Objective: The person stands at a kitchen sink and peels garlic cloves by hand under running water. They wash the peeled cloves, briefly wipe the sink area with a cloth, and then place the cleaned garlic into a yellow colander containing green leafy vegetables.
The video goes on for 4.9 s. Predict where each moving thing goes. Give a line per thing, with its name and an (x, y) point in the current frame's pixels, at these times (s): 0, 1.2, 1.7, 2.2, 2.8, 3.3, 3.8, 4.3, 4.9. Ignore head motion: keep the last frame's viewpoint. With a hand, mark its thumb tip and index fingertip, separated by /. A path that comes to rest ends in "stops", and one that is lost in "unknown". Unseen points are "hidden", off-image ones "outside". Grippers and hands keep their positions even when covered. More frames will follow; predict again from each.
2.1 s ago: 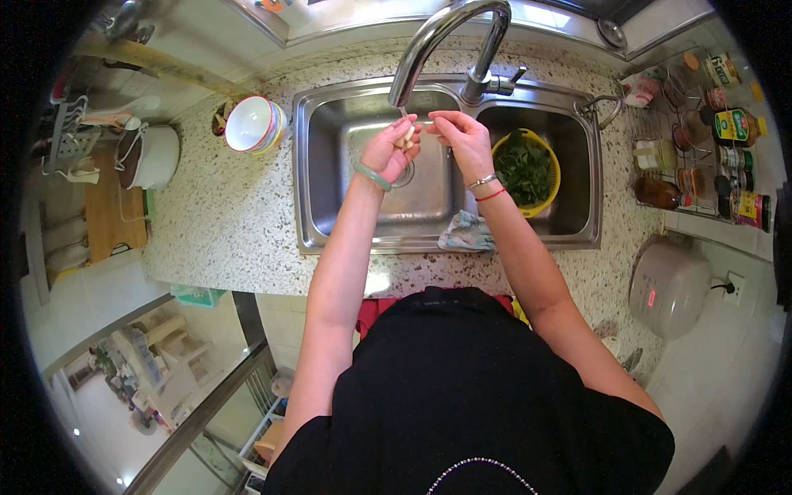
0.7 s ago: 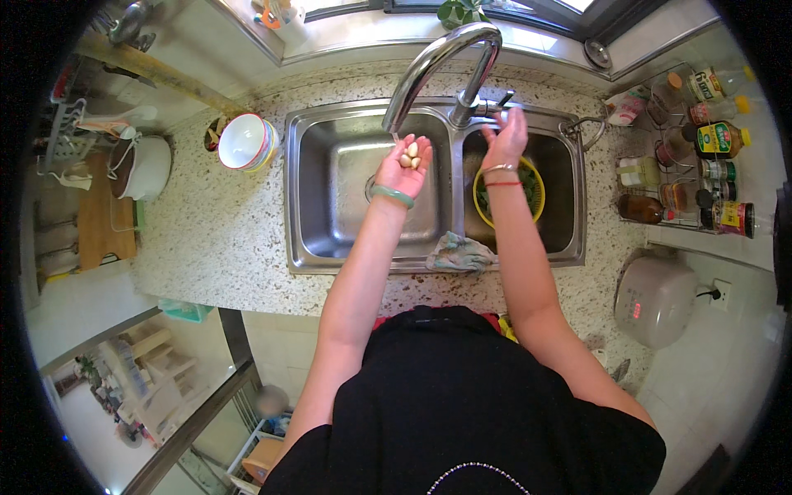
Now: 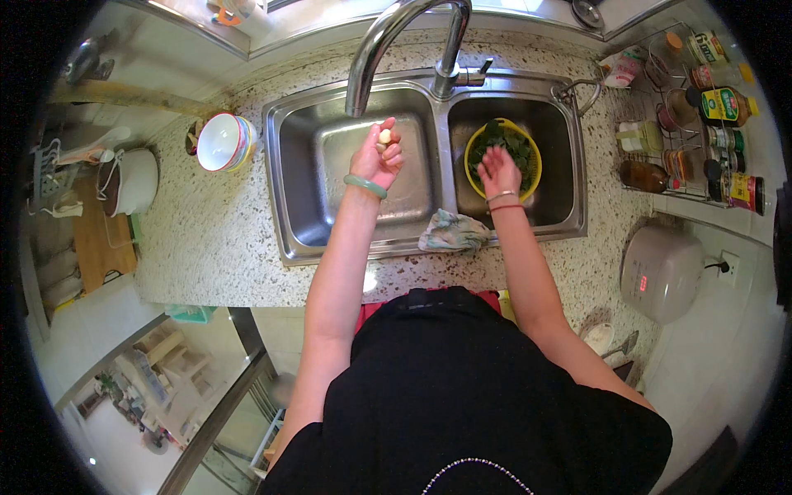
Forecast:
peeled garlic cloves: (384, 140) (370, 161) (314, 186) (309, 210) (319, 205) (332, 203) (322, 207) (299, 200) (314, 204)
yellow colander of leafy greens: (504, 162) (502, 157) (370, 171) (365, 189) (349, 195) stops
left hand: (377, 125)/(392, 120) (358, 146)/(371, 138) (302, 176)/(312, 165) (302, 200)/(313, 193) (313, 195)/(324, 191) (322, 203)/(326, 182) (312, 197)/(326, 194) (310, 203)/(308, 184) (320, 212)/(317, 182)
right hand: (502, 147)/(493, 147) (503, 206)/(499, 201) (404, 190)/(403, 191) (393, 204)/(397, 204) (321, 201)/(324, 190) (336, 197)/(340, 185) (336, 194)/(336, 176) (331, 192)/(334, 181) (323, 197)/(331, 193)

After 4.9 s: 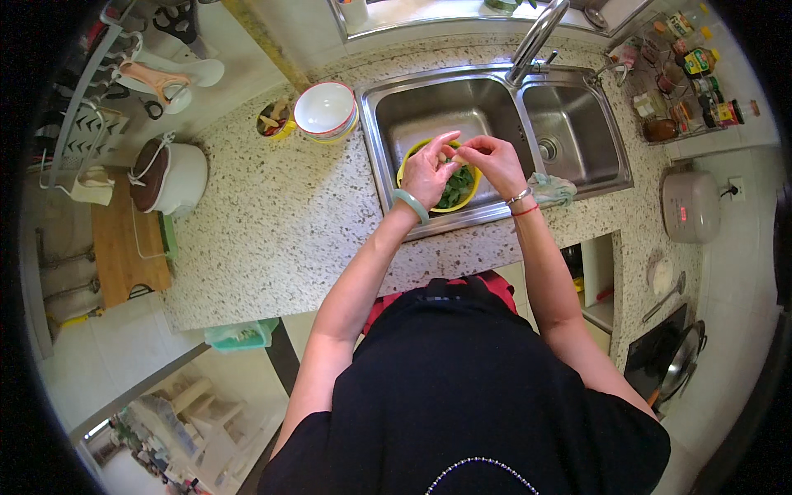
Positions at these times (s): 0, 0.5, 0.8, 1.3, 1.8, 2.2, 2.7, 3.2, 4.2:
peeled garlic cloves: (450, 158) (450, 156) (451, 150) (401, 123) (146, 136) (77, 126) (87, 115) (127, 145) (254, 134)
left hand: (459, 164)/(458, 135) (460, 153)/(460, 148) (457, 147)/(458, 149) (384, 111)/(407, 114) (125, 133)/(131, 113) (64, 131)/(63, 116) (76, 120)/(76, 108) (110, 137)/(113, 125) (241, 121)/(255, 112)
right hand: (462, 150)/(462, 150) (501, 155)/(505, 156) (516, 166)/(516, 163) (456, 82)/(416, 85) (144, 61)/(130, 91) unknown

